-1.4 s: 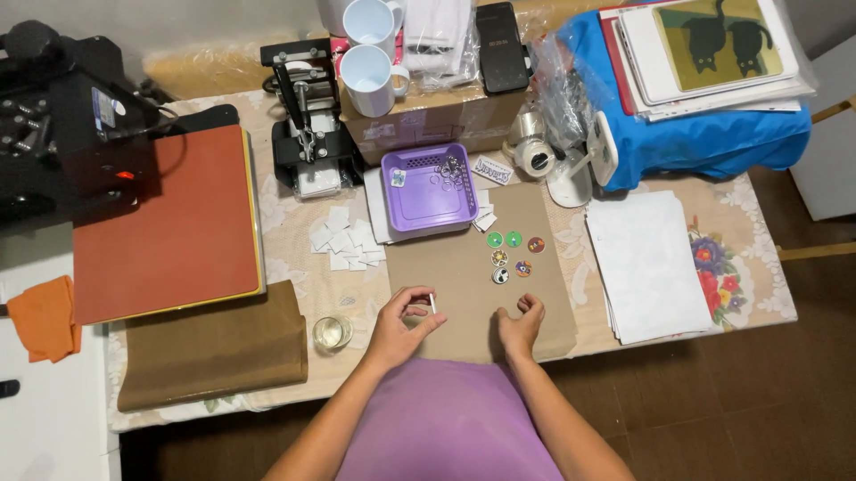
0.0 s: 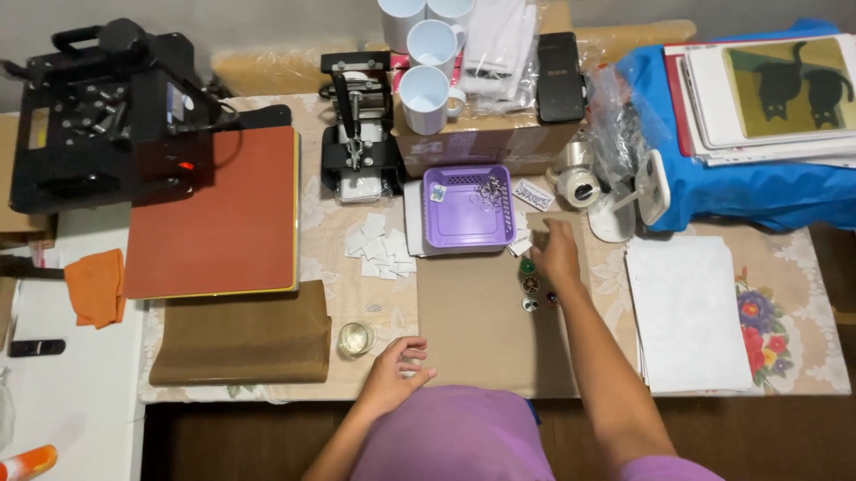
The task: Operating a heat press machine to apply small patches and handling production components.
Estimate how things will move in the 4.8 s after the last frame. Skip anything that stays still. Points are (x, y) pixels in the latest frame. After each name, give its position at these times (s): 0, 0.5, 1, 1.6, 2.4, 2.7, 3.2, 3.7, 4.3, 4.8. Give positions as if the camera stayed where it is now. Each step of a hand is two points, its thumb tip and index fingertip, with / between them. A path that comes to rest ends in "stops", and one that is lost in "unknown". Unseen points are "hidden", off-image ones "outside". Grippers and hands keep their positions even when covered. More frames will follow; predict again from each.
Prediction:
small white square patch: hidden hidden hidden (250, 263) (208, 237) (189, 234) stops
small white square patch: hidden hidden hidden hidden hidden hidden (358, 212) (232, 231) stops
left hand: (434, 373)/(425, 346) (390, 355)/(386, 342) (263, 369)/(264, 364) (257, 302)/(264, 295) (228, 242)/(215, 242) (219, 263)/(206, 263) (238, 311)/(233, 307) (250, 311)/(247, 307) (252, 324)/(251, 322) (244, 331)/(243, 334)
right hand: (532, 248)/(546, 219) (411, 299)/(411, 287) (349, 243)/(376, 222) (276, 279)/(282, 248) (379, 244)/(388, 226) (379, 239)/(397, 224) (377, 212)/(389, 203) (280, 229)/(290, 214) (377, 259)/(383, 233) (375, 251)/(393, 232)

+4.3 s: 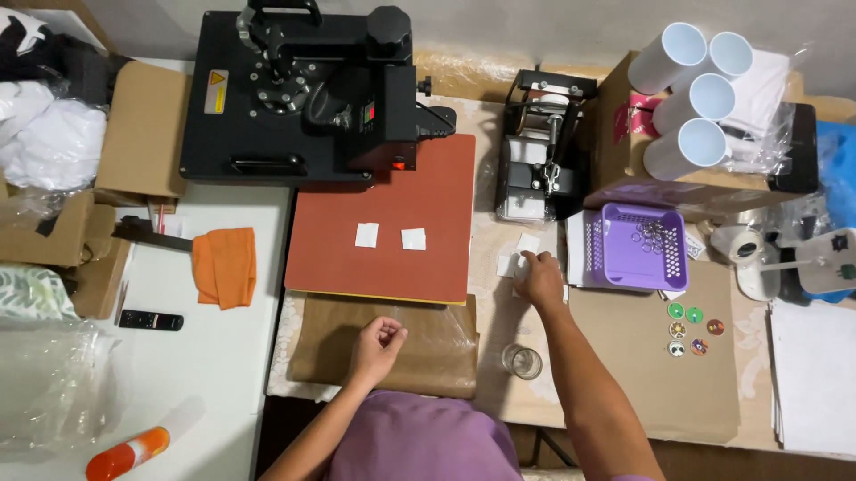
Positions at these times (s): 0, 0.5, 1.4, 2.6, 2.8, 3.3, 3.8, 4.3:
small white square patch: hidden (525, 266) (399, 190) (399, 192) (399, 192) (399, 192) hidden hidden
brown Teflon sheet: (395, 347) (395, 347) (395, 347) (383, 359) (364, 355) (384, 270) (396, 240) (390, 238)
left hand: (403, 333)/(399, 330) (401, 340)/(398, 343) (372, 339)/(370, 342) (295, 352)/(298, 357) (258, 349)/(265, 350) (294, 252)/(298, 253) (308, 208)/(303, 206) (306, 210)/(293, 201)
right hand: (516, 281)/(523, 254) (518, 273)/(536, 255) (412, 211)/(416, 192) (471, 362)/(471, 354) (474, 361)/(469, 351) (487, 269)/(485, 263) (493, 215)/(495, 212) (479, 200)/(487, 200)

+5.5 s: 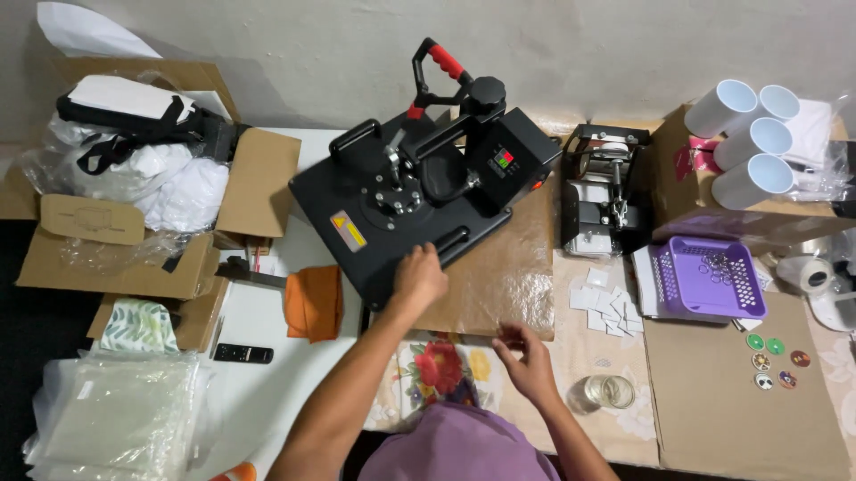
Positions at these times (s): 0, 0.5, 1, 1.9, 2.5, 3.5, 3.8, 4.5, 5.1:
black swing-away heat press: (399, 203) (465, 242) (466, 241) (466, 240) (466, 245) (476, 233) stops
clear drinking glass: (602, 393) (602, 393) (602, 393) (602, 393) (602, 393) (602, 393) (602, 393) (609, 358) (764, 409)
left hand: (439, 273)/(427, 248) (389, 234)/(367, 213) (391, 244)/(378, 230) (397, 260)/(377, 236) (450, 198)/(441, 157) (541, 91)/(495, 95) (533, 87)/(497, 102) stops
right hand: (494, 342)/(498, 325) (543, 259)/(563, 240) (541, 240)/(561, 212) (528, 230)/(546, 200) (544, 265)/(556, 236) (524, 363)/(516, 353) (535, 408)/(551, 420) (586, 366)/(616, 348) outside/(763, 368)

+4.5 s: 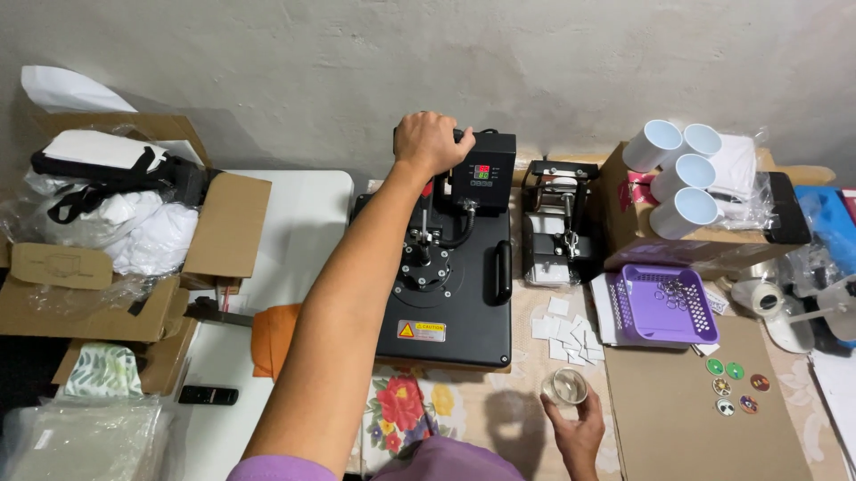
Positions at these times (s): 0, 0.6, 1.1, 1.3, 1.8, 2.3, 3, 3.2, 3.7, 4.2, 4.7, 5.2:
clear drinking glass: (564, 389) (576, 439) (598, 421) (602, 417) (610, 390) (588, 379) (559, 364) (555, 382) (551, 386) (528, 392) stops
left hand: (469, 130)/(441, 150) (467, 131)/(440, 150) (472, 131)/(450, 142) (474, 130)/(452, 139) (476, 127)/(454, 135) (471, 127)/(446, 145) (472, 126)/(446, 145) (472, 125)/(445, 146) (473, 126)/(447, 145) (476, 129)/(454, 137) stops
right hand: (545, 398)/(575, 378) outside/(606, 406) unknown

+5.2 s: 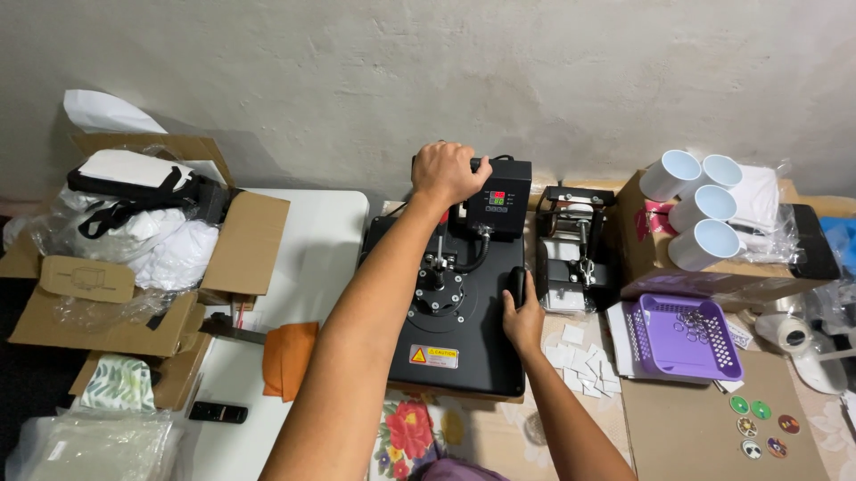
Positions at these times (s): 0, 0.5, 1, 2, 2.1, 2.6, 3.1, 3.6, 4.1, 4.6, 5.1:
left hand: (486, 163)/(466, 172) (490, 199)/(457, 182) (469, 359)/(449, 353) (464, 368)/(450, 375) (466, 368)/(450, 372) (469, 365)/(452, 370) (467, 366)/(450, 375) stops

